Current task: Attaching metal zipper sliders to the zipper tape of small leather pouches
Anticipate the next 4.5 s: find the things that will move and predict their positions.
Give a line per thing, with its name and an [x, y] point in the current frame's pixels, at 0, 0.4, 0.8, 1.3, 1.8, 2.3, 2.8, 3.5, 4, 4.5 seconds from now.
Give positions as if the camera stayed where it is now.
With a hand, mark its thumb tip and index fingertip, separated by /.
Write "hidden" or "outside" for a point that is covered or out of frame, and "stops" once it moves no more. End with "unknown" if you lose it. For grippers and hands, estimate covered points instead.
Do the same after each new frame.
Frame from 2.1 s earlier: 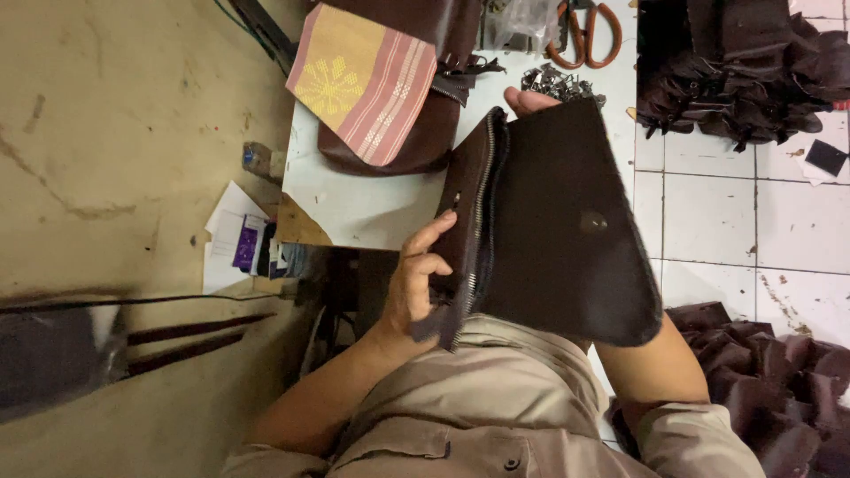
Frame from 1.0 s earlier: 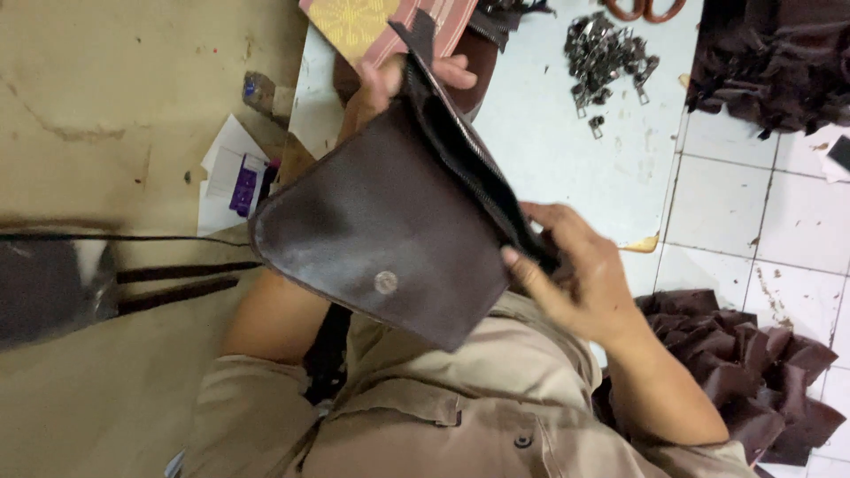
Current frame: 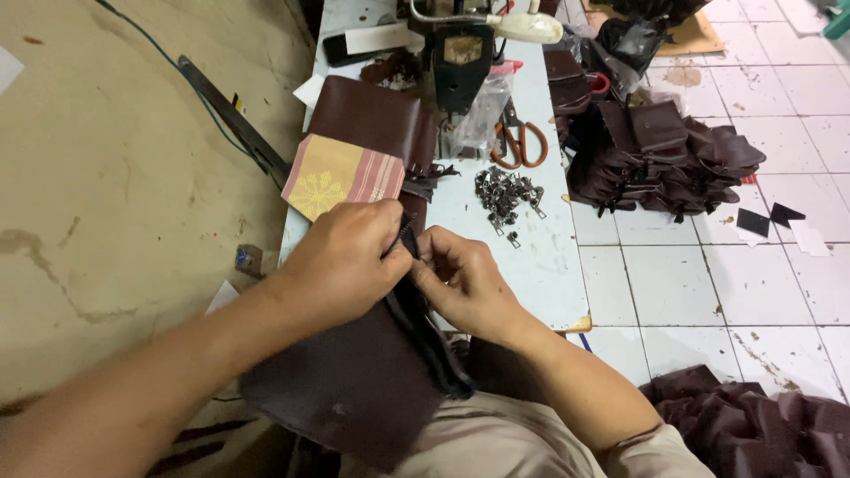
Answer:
dark brown leather zipper pouch: [365, 352] [345, 352] [372, 297] [378, 293] [420, 251] [393, 195] [411, 197] [388, 233] [419, 184] [396, 230]
metal zipper slider: [513, 239] [513, 239] [513, 239] [513, 239] [513, 239] [518, 231] [511, 176] [443, 159] [456, 179] [446, 199]
left hand: [402, 242]/[376, 247] [366, 229]/[342, 233] [389, 225]/[392, 231] [399, 235]/[394, 227] [419, 218]/[397, 204] [334, 261]/[324, 261] [453, 144]/[454, 140] [410, 167]/[401, 168] [453, 149]/[449, 149] [422, 175]/[414, 168]
right hand: [416, 265]/[422, 268] [394, 252]/[403, 256] [417, 239]/[426, 237] [417, 220]/[428, 223] [530, 225]/[521, 215] [516, 231]/[517, 226] [511, 158]/[512, 160] [435, 155]/[440, 156] [460, 169]/[457, 166] [442, 181]/[449, 173]

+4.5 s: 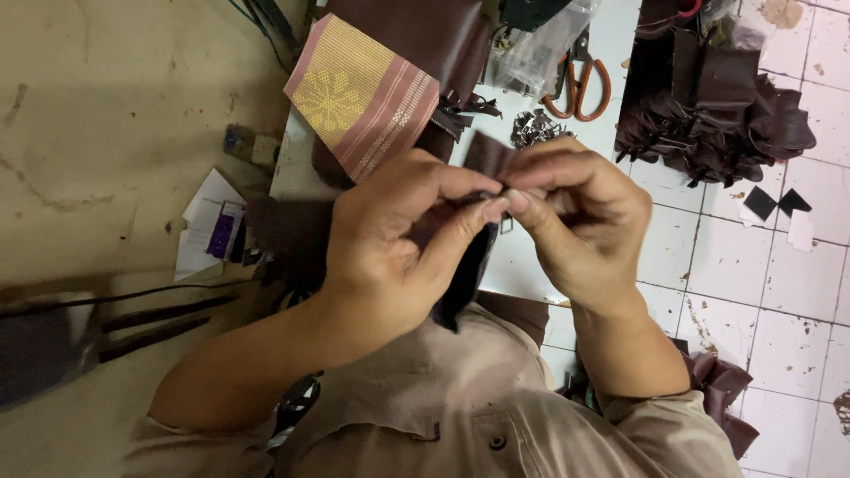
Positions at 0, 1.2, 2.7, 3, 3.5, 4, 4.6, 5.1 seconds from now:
dark brown leather zipper pouch: [445, 252] [460, 238] [395, 202] [447, 231] [470, 187] [485, 203] [499, 211] [513, 213]
metal zipper slider: [506, 210] [570, 143] [466, 150] [493, 152] [513, 163] [522, 198] [532, 223] [536, 216]
left hand: [497, 205]/[491, 197] [560, 149]/[559, 134] [470, 175]/[465, 155] [488, 170]/[491, 155] [498, 168]/[510, 160] [515, 196]/[522, 198] [538, 218]/[541, 224] [536, 217]/[538, 214]
right hand: [511, 197]/[522, 187] [576, 119]/[572, 108] [474, 141]/[457, 136] [502, 143]/[490, 141] [527, 189]/[521, 146] [535, 206]/[548, 203] [548, 239]/[559, 231] [553, 218]/[571, 211]

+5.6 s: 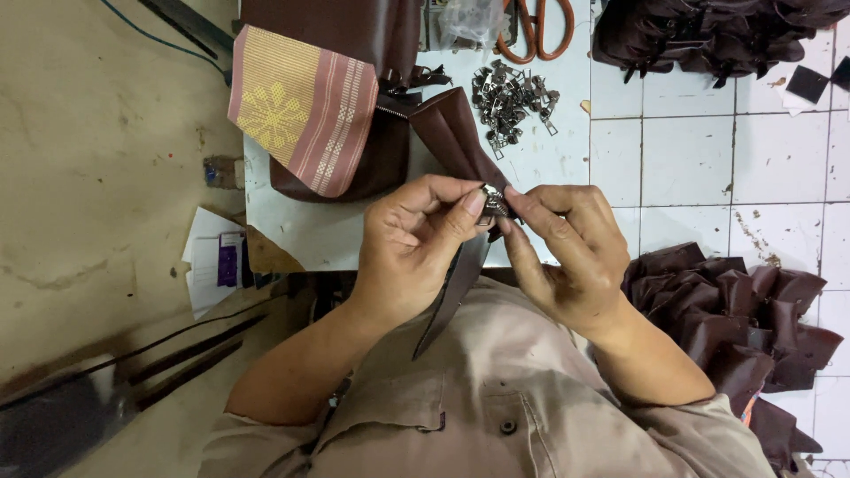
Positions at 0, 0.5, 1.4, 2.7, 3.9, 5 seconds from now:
dark brown leather zipper pouch: [465, 199] [467, 207] [467, 209] [470, 213] [472, 217] [475, 219]
metal zipper slider: [490, 202] [492, 210] [490, 212] [489, 221] stops
left hand: [475, 205]/[481, 197] [462, 196]/[486, 196] [471, 200]/[488, 203] [482, 211]/[483, 223] stops
right hand: [507, 218]/[512, 193] [512, 210]/[510, 197] [504, 220]/[507, 207] [503, 223]/[505, 214] [501, 227]/[518, 230] [500, 227]/[512, 218]

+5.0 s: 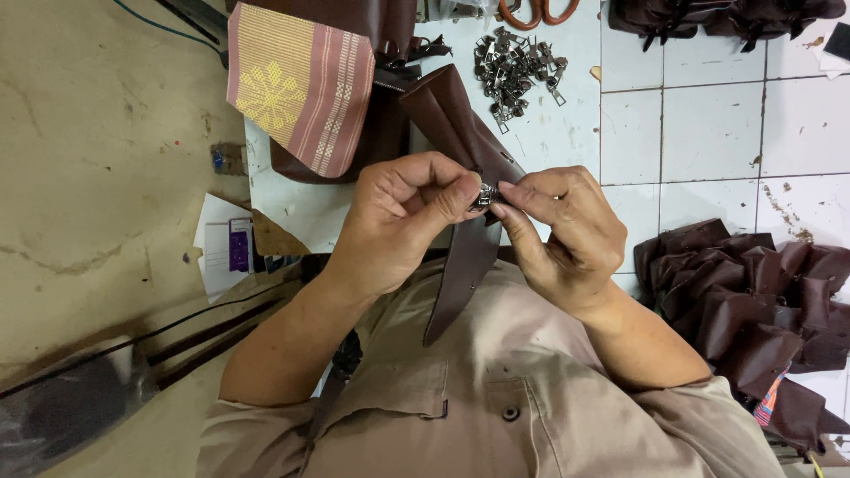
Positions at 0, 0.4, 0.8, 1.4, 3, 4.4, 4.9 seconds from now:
dark brown leather zipper pouch: [470, 193] [471, 192] [469, 192] [456, 190] [379, 187] [428, 225] [424, 228]
metal zipper slider: [485, 197] [489, 198] [490, 200] [492, 186] [441, 158] [483, 191] [465, 196]
left hand: [475, 185]/[477, 201] [483, 193]/[478, 203] [469, 180]/[474, 195] [479, 182]/[481, 182] [418, 61]/[372, 61] [475, 179]/[459, 137] [474, 225]/[441, 153]
right hand: [497, 201]/[509, 191] [495, 203]/[508, 198] [498, 204]/[510, 191] [505, 197]/[509, 180] [456, 145]/[460, 156] [495, 184]/[492, 186] [472, 194]/[471, 197]

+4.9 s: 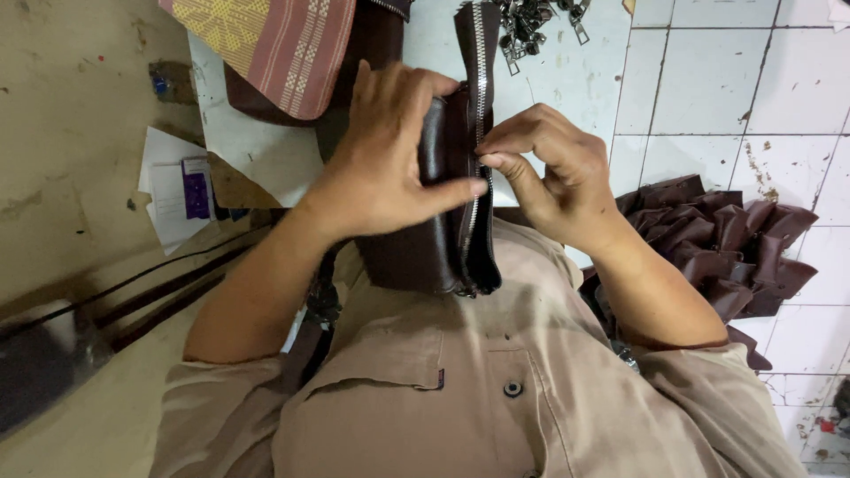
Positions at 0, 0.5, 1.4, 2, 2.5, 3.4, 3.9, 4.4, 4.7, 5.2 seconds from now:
dark brown leather zipper pouch: [425, 193] [418, 191] [384, 156] [385, 149] [408, 150] [409, 147] [423, 146] [418, 144] [409, 149] [411, 153]
metal zipper slider: [479, 158] [475, 216] [467, 219] [461, 233] [480, 262] [477, 253] [478, 258] [475, 252] [478, 247] [469, 249]
left hand: [482, 189]/[449, 98] [505, 109]/[457, 92] [471, 271]/[455, 225] [470, 184]/[428, 185] [490, 169]/[458, 172] [494, 200]/[445, 203] [485, 180]/[455, 196] [488, 169]/[458, 183] [492, 279]/[465, 252] [468, 267]/[459, 253]
right hand: [489, 156]/[486, 159] [475, 235]/[482, 236] [479, 210]/[475, 207] [476, 231]/[473, 230] [513, 258]/[493, 262] [492, 250]/[489, 251] [507, 254]/[489, 259] [496, 277]/[479, 274] [497, 238]/[503, 239] [477, 239]/[476, 237]

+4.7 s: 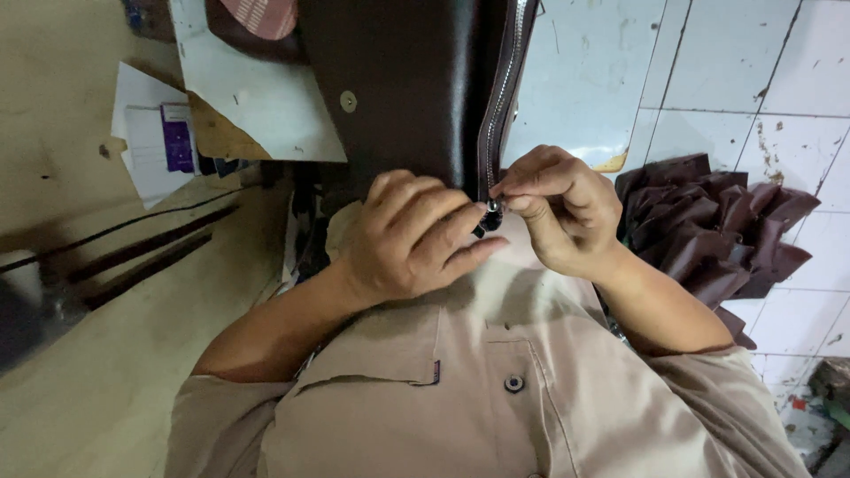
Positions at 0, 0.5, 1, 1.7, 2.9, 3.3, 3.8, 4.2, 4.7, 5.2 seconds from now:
dark brown leather zipper pouch: [418, 86] [420, 92] [422, 92] [426, 90] [424, 104] [430, 105] [431, 98] [434, 97] [413, 96] [421, 56]
metal zipper slider: [493, 206] [482, 208] [477, 206] [479, 210] [470, 214] [477, 211] [471, 220] [470, 221] [478, 220] [418, 188]
left hand: [506, 242]/[479, 210] [479, 229]/[470, 212] [468, 157]/[446, 155] [503, 125]/[462, 140] [452, 225]/[450, 211] [458, 229]/[462, 215] [495, 170]/[450, 174] [491, 153]/[461, 166] [489, 256]/[455, 219] [417, 201]/[420, 168]
right hand: [515, 196]/[522, 198] [492, 196]/[490, 194] [495, 208]/[498, 203] [503, 202]/[505, 194] [479, 231]/[489, 197] [471, 232]/[485, 196] [490, 227]/[482, 216] [470, 249]/[469, 241] [503, 219]/[499, 212] [470, 206]/[462, 177]

